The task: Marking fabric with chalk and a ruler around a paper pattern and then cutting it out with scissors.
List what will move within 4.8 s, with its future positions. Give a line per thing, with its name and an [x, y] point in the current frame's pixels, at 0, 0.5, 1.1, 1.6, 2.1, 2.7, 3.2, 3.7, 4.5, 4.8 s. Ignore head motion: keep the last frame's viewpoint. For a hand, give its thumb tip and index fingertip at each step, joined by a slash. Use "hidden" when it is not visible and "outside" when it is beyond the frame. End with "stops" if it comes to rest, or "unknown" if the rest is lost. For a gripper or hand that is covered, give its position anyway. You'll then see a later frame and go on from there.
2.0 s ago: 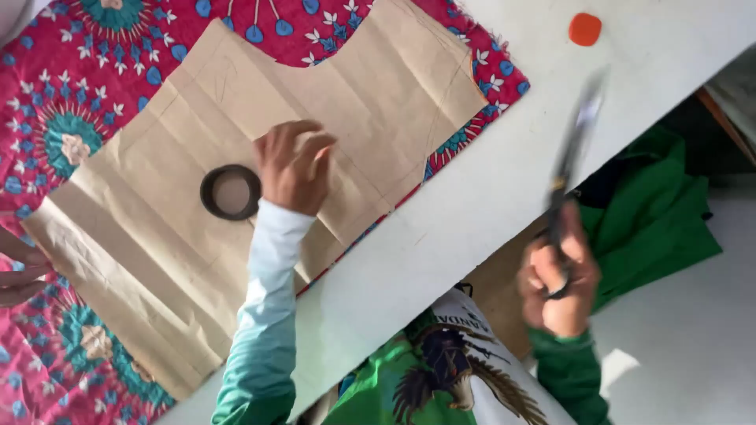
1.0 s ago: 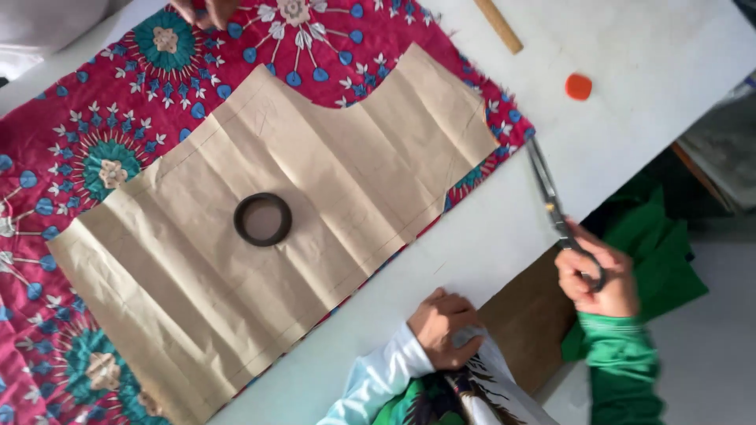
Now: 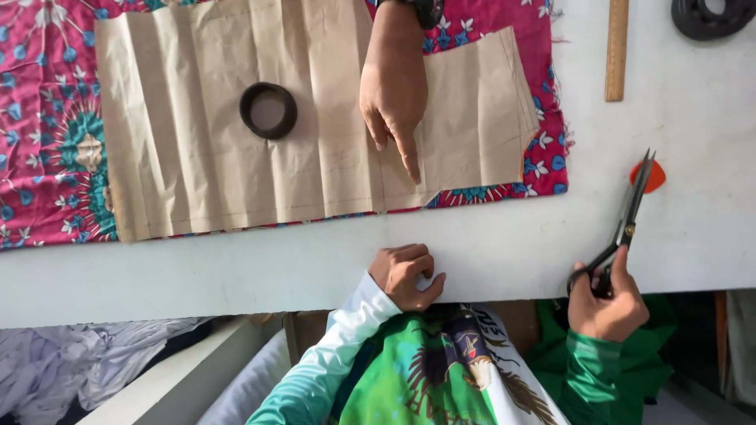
black tailor scissors: [624, 234] [613, 219] [586, 234] stops
orange tailor's chalk: [647, 176] [647, 176] [647, 176] [680, 162] [576, 209] [449, 267] [416, 258] [385, 250] [379, 249] [398, 244]
wooden ruler: [617, 45] [617, 45] [617, 45] [617, 45] [624, 10] [525, 203] [447, 168] stops
left hand: [441, 275]/[424, 279] [448, 284]/[433, 281] [455, 281]/[436, 281] [460, 276]/[441, 279] [473, 276]/[446, 277] [403, 156]/[417, 139] [422, 187]/[451, 155] [418, 195]/[455, 158] [423, 196]/[461, 152] [425, 201]/[463, 156]
right hand: [586, 266]/[622, 249] [566, 250]/[610, 233] [608, 228]/[629, 218] [664, 174]/[697, 162] [592, 80]/[615, 86] [426, 246]/[426, 264] [383, 228]/[389, 251] [381, 227]/[382, 246] [372, 225]/[378, 249] [370, 226]/[378, 251]

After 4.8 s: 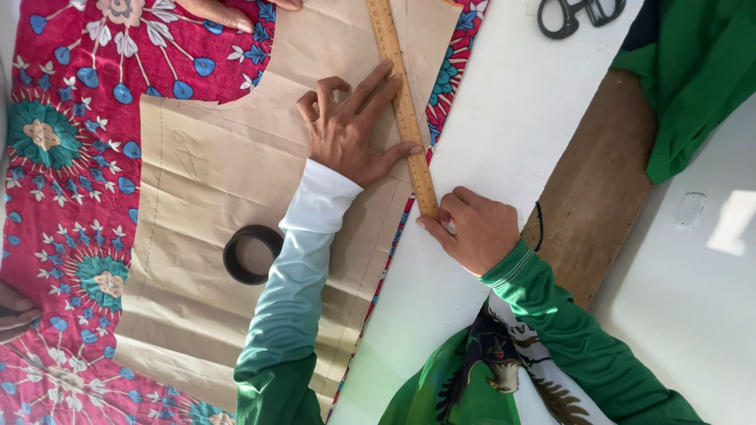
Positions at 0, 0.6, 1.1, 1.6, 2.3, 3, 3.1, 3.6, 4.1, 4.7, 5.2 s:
orange tailor's chalk: [455, 201] [470, 147] [451, 130] [447, 133] [441, 121] [438, 112] [436, 106] [436, 113] [435, 95] [435, 80] [437, 75]
right hand: [420, 219]/[451, 223] [475, 149]/[471, 118] [451, 133]/[455, 119] [446, 138]/[445, 119] [441, 123]/[440, 106] [436, 113]/[441, 95] [433, 108]/[439, 90] [435, 117]/[438, 114] [428, 97]/[436, 91] [433, 87]/[452, 99] [430, 78]/[423, 83]

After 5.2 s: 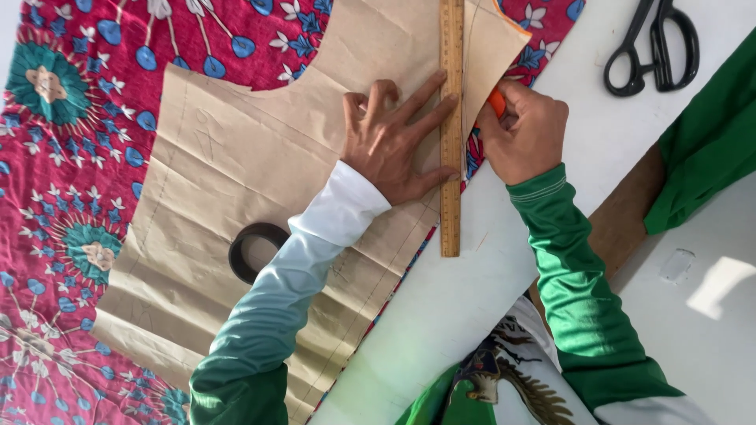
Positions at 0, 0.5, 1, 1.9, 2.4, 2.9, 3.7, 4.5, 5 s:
orange tailor's chalk: [496, 104] [494, 98] [498, 75] [501, 73] [502, 51] [502, 52] [502, 43] [509, 24] [502, 16]
wooden ruler: [451, 128] [450, 128] [449, 128] [445, 132] [444, 133] [443, 133] [444, 126] [447, 121] [445, 110]
left hand: [460, 175]/[454, 96] [449, 169]/[456, 99] [444, 171]/[455, 103] [440, 156]/[453, 92] [437, 158]/[451, 94] [437, 155]/[450, 92] [436, 152]/[452, 86] [436, 148]/[454, 77] [435, 135]/[455, 66]
right hand: [486, 104]/[477, 108] [489, 99]/[478, 100] [489, 76]/[483, 82] [495, 78]/[479, 67] [494, 48]/[482, 30] [488, 47]/[480, 33] [496, 36]/[489, 21] [501, 24]/[499, 9] [492, 18]/[495, 7]

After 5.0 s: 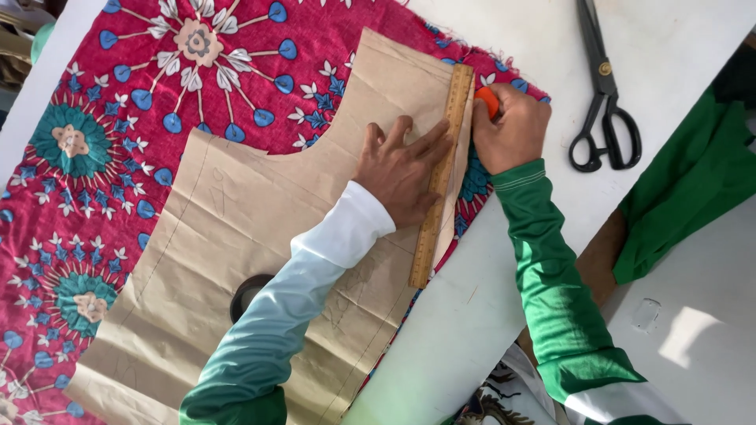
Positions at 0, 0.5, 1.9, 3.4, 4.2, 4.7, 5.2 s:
orange tailor's chalk: [487, 102] [511, 11] [676, 85] [551, 166] [554, 154] [557, 144] [561, 132]
wooden ruler: [441, 176] [440, 178] [463, 80] [430, 134] [432, 97] [434, 94] [434, 90]
left hand: [432, 196]/[449, 140] [432, 197]/[449, 143] [438, 142]/[431, 141] [428, 112]/[418, 140] [439, 107]/[416, 78] [458, 107]/[417, 78] [460, 107]/[414, 73]
right hand: [478, 103]/[481, 94] [504, 9]/[517, 2] [677, 60]/[674, 71] [524, 180]/[502, 151] [523, 166]/[526, 152] [528, 154]/[532, 142] [526, 143]/[540, 123]

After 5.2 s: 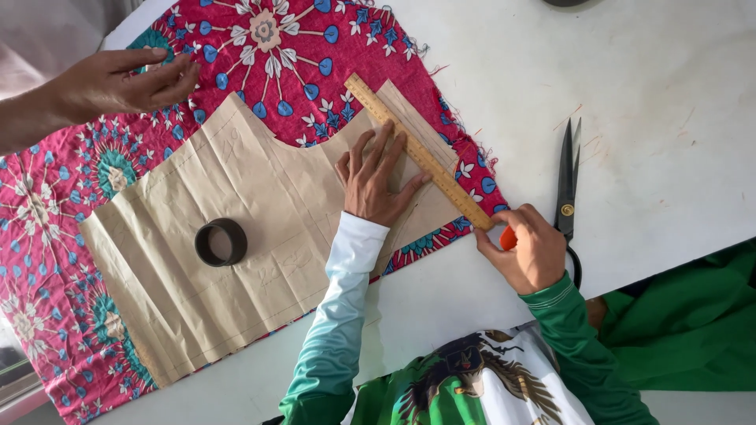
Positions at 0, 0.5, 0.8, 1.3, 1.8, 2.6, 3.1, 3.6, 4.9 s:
orange tailor's chalk: [508, 238] [513, 236] [514, 235] [512, 236] [511, 239] [623, 276] [608, 295] [596, 311] hidden
wooden ruler: [419, 152] [422, 150] [423, 149] [424, 150] [422, 157] [655, 99] [514, 216] [505, 210] [443, 165]
left hand: [429, 177]/[405, 133] [431, 176]/[407, 131] [431, 176]/[409, 130] [430, 174]/[408, 130] [423, 170]/[382, 118] [397, 164]/[389, 136] [396, 161]/[387, 140] [407, 166]/[408, 139] [411, 165]/[379, 119]
right hand: [478, 231]/[495, 222] [483, 226]/[500, 214] [483, 227]/[500, 213] [482, 227]/[500, 215] [483, 231]/[497, 230] [628, 256]/[607, 257] [607, 271]/[609, 296] [585, 280]/[586, 304] [503, 247]/[501, 261]

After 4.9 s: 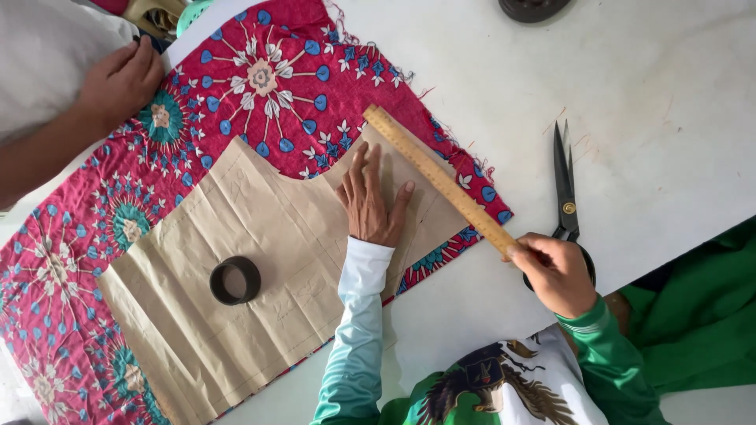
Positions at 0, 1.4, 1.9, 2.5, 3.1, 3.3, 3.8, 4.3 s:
orange tailor's chalk: hidden [538, 247] [536, 214] [476, 168] [466, 168] stops
wooden ruler: [444, 183] [438, 175] [437, 173] [430, 170] [425, 165] stops
left hand: [414, 185]/[378, 146] [432, 179]/[400, 141] [431, 178]/[398, 142] [430, 178]/[398, 142] [430, 178]/[397, 141] stops
right hand: [513, 256]/[514, 270] [498, 251]/[524, 229] [540, 216]/[520, 197] [477, 169]/[482, 157] [467, 168]/[468, 156] [467, 169]/[469, 159] [462, 168]/[461, 157] [465, 168]/[463, 156]

